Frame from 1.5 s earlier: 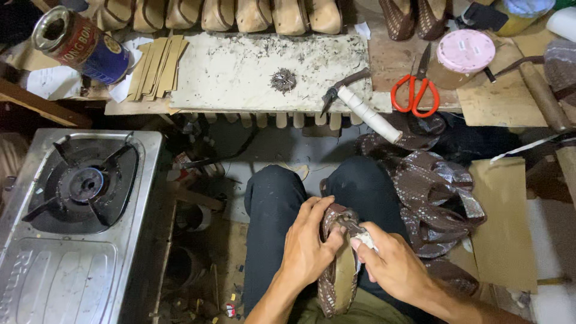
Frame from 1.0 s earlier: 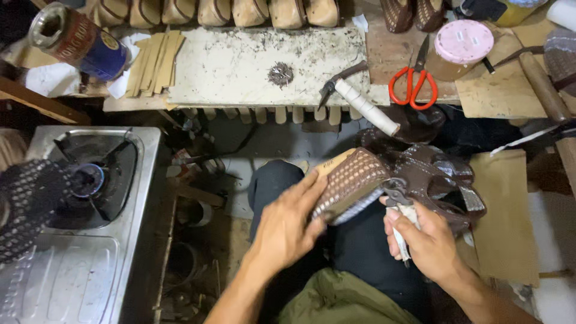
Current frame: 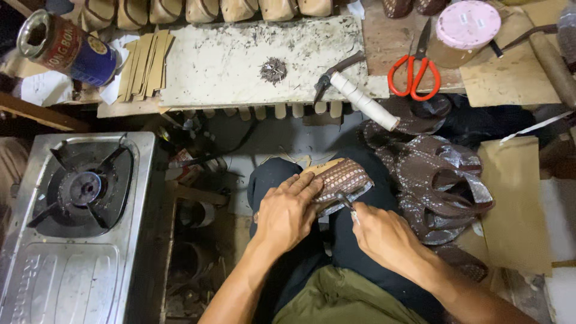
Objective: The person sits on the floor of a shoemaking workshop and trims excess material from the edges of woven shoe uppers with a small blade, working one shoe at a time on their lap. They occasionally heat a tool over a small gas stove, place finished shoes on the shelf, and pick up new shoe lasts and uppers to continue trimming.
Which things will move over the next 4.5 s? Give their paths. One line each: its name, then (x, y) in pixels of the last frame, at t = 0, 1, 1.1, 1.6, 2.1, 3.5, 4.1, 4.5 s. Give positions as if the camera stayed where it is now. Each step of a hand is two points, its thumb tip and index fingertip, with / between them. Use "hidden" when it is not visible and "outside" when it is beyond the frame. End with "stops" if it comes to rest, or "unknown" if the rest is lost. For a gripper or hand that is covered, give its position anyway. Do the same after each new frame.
lasting pliers with white-wrapped handles: (350, 209) (345, 234) (339, 236) (332, 245) (333, 235) (356, 205) (360, 228) (343, 236)
left hand: (320, 207)/(319, 180) (310, 215)/(304, 178) (303, 223)/(299, 191) (308, 236)/(306, 207) (304, 217)/(310, 195) (308, 203)/(313, 185) (310, 224)/(308, 181) (306, 227)/(306, 181)
right hand: (358, 223)/(362, 216) (345, 238)/(336, 231) (338, 245)/(325, 232) (345, 258)/(326, 225) (338, 244)/(326, 216) (357, 212)/(366, 212) (346, 227)/(349, 217) (334, 234)/(341, 227)

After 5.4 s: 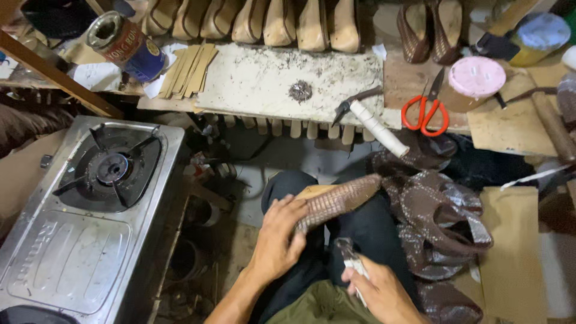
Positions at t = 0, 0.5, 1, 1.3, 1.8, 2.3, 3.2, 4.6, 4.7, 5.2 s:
brown woven shoe on wooden last: (333, 200) (326, 207) (332, 205) (335, 203) (335, 201) (329, 198) (325, 194) (343, 279) stops
lasting pliers with white-wrapped handles: (352, 262) (329, 247) (341, 254) (373, 250) (346, 226) (354, 210) (351, 219) (372, 257) (367, 258) (379, 270)
left hand: (302, 232)/(308, 205) (299, 243)/(308, 212) (315, 227)/(317, 200) (311, 222)/(316, 192) (309, 219)/(312, 191) (288, 216)/(289, 196) (282, 209)/(288, 194) (336, 227)/(347, 229) (336, 222)/(347, 228) (335, 219)/(344, 232)
right hand: (349, 272)/(345, 265) (334, 260)/(330, 232) (336, 255)/(332, 243) (357, 246)/(357, 235) (343, 237)/(350, 236) (348, 214)/(354, 215) (340, 220)/(341, 214) (369, 270)/(361, 263) (366, 267)/(365, 259) (376, 280)/(380, 285)

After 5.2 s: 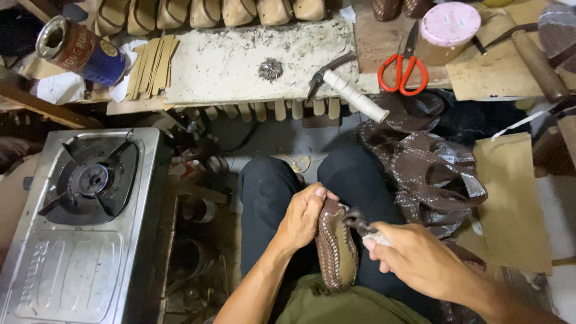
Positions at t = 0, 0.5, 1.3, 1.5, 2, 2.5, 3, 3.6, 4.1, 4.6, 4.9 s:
brown woven shoe on wooden last: (336, 245) (332, 245) (333, 232) (335, 235) (328, 233) (329, 232) (327, 232) (327, 228) (326, 223) (293, 174) (291, 183)
lasting pliers with white-wrapped handles: (369, 232) (343, 224) (361, 213) (357, 207) (356, 214) (351, 216) (340, 220) (336, 210) (360, 224) (323, 200) (326, 206)
left hand: (320, 189)/(333, 201) (316, 183)/(332, 194) (339, 212)/(329, 166) (338, 210)/(333, 170) (332, 204)/(329, 174) (326, 204)/(328, 178) (318, 202)/(328, 185) (305, 174)/(321, 182) (306, 167)/(321, 177) (273, 178)/(276, 162) (283, 198)/(281, 178)
right hand: (367, 243)/(372, 247) (343, 231)/(353, 228) (361, 226)/(352, 213) (380, 226)/(360, 192) (358, 224)/(349, 198) (353, 229)/(347, 199) (347, 238)/(346, 204) (333, 216)/(339, 212) (341, 217)/(349, 214) (321, 209)/(324, 208) (329, 215)/(321, 202)

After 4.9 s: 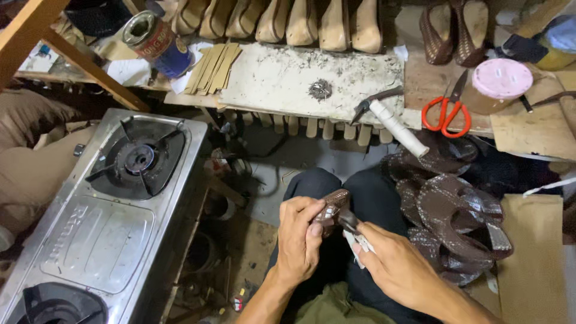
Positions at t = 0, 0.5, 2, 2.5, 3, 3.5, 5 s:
brown woven shoe on wooden last: (329, 210) (336, 219) (350, 199) (337, 187) (336, 185) (335, 191) (347, 203)
lasting pliers with white-wrapped handles: (356, 238) (344, 253) (365, 291) (364, 283) stops
hammer with white-wrapped handle: (392, 123) (392, 123) (392, 123) (374, 104) (423, 196) (348, 237) (424, 227)
left hand: (318, 223)/(320, 203) (324, 236)/(326, 213) (319, 222)/(316, 184) (312, 211)/(310, 187) (311, 208)/(295, 173) (307, 214)/(298, 179) (316, 225)/(317, 186)
right hand: (358, 248)/(351, 233) (346, 260)/(343, 224) (372, 288)/(362, 259) (372, 129)/(378, 109) (366, 179)/(371, 180) (333, 233)/(329, 208) (402, 249)/(409, 222)

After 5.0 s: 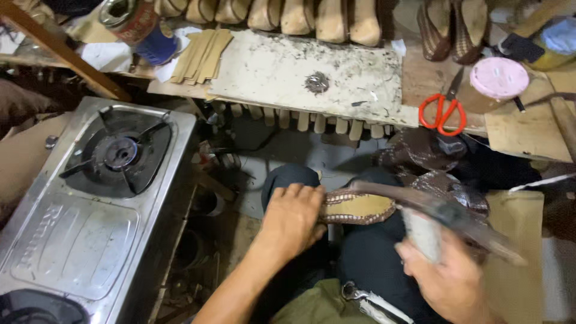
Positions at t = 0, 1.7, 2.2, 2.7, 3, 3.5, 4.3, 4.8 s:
brown woven shoe on wooden last: (349, 206) (339, 167) (339, 167) (339, 167) (339, 167) (341, 202) stops
hammer with white-wrapped handle: (425, 229) hidden hidden (394, 207) (388, 214) (411, 203) (390, 185) (393, 252)
tan cardboard strip: hidden hidden (209, 27) (259, 42) (315, 210) (343, 210) stops
left hand: (317, 229)/(319, 189) (206, 25)/(205, 18) (208, 25)/(204, 25) (230, 34)/(230, 25) (268, 194)/(271, 187) (291, 208)/(296, 195) (310, 206)/(307, 198) (306, 208)/(303, 199)

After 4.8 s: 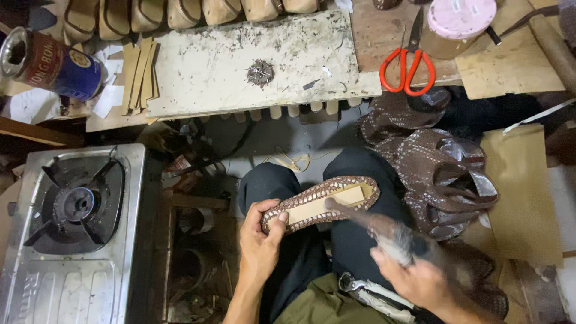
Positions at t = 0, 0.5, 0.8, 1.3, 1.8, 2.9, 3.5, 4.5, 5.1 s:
brown woven shoe on wooden last: (321, 203) (313, 209) (314, 210) (311, 210) (310, 212) (275, 269) (282, 272) (283, 275) (275, 220)
lasting pliers with white-wrapped handles: (373, 295) (373, 295) (373, 295) (373, 295) (352, 300) (367, 286) (381, 288) (378, 278) (395, 209)
hammer with white-wrapped handle: (392, 243) (361, 259) (304, 300) (391, 252) (400, 254) stops
tan cardboard strip: (322, 205) (303, 225) (293, 236) (310, 211) (310, 208) (297, 291) (315, 294) (321, 294) (285, 234)
left hand: (283, 215)/(279, 205) (272, 222)/(268, 210) (269, 223)/(263, 211) (271, 220)/(268, 207) (272, 214)/(269, 201) (231, 304)/(220, 305) (255, 305)/(243, 288) (270, 312)/(257, 315) (235, 232)/(231, 217)
right hand: (383, 240)/(393, 229) (339, 269)/(342, 241) (308, 305)/(313, 270) (395, 270)/(400, 239) outside/(358, 287) (370, 302)/(352, 286) (373, 298)/(366, 291) (373, 295)/(366, 257) (394, 224)/(391, 218)

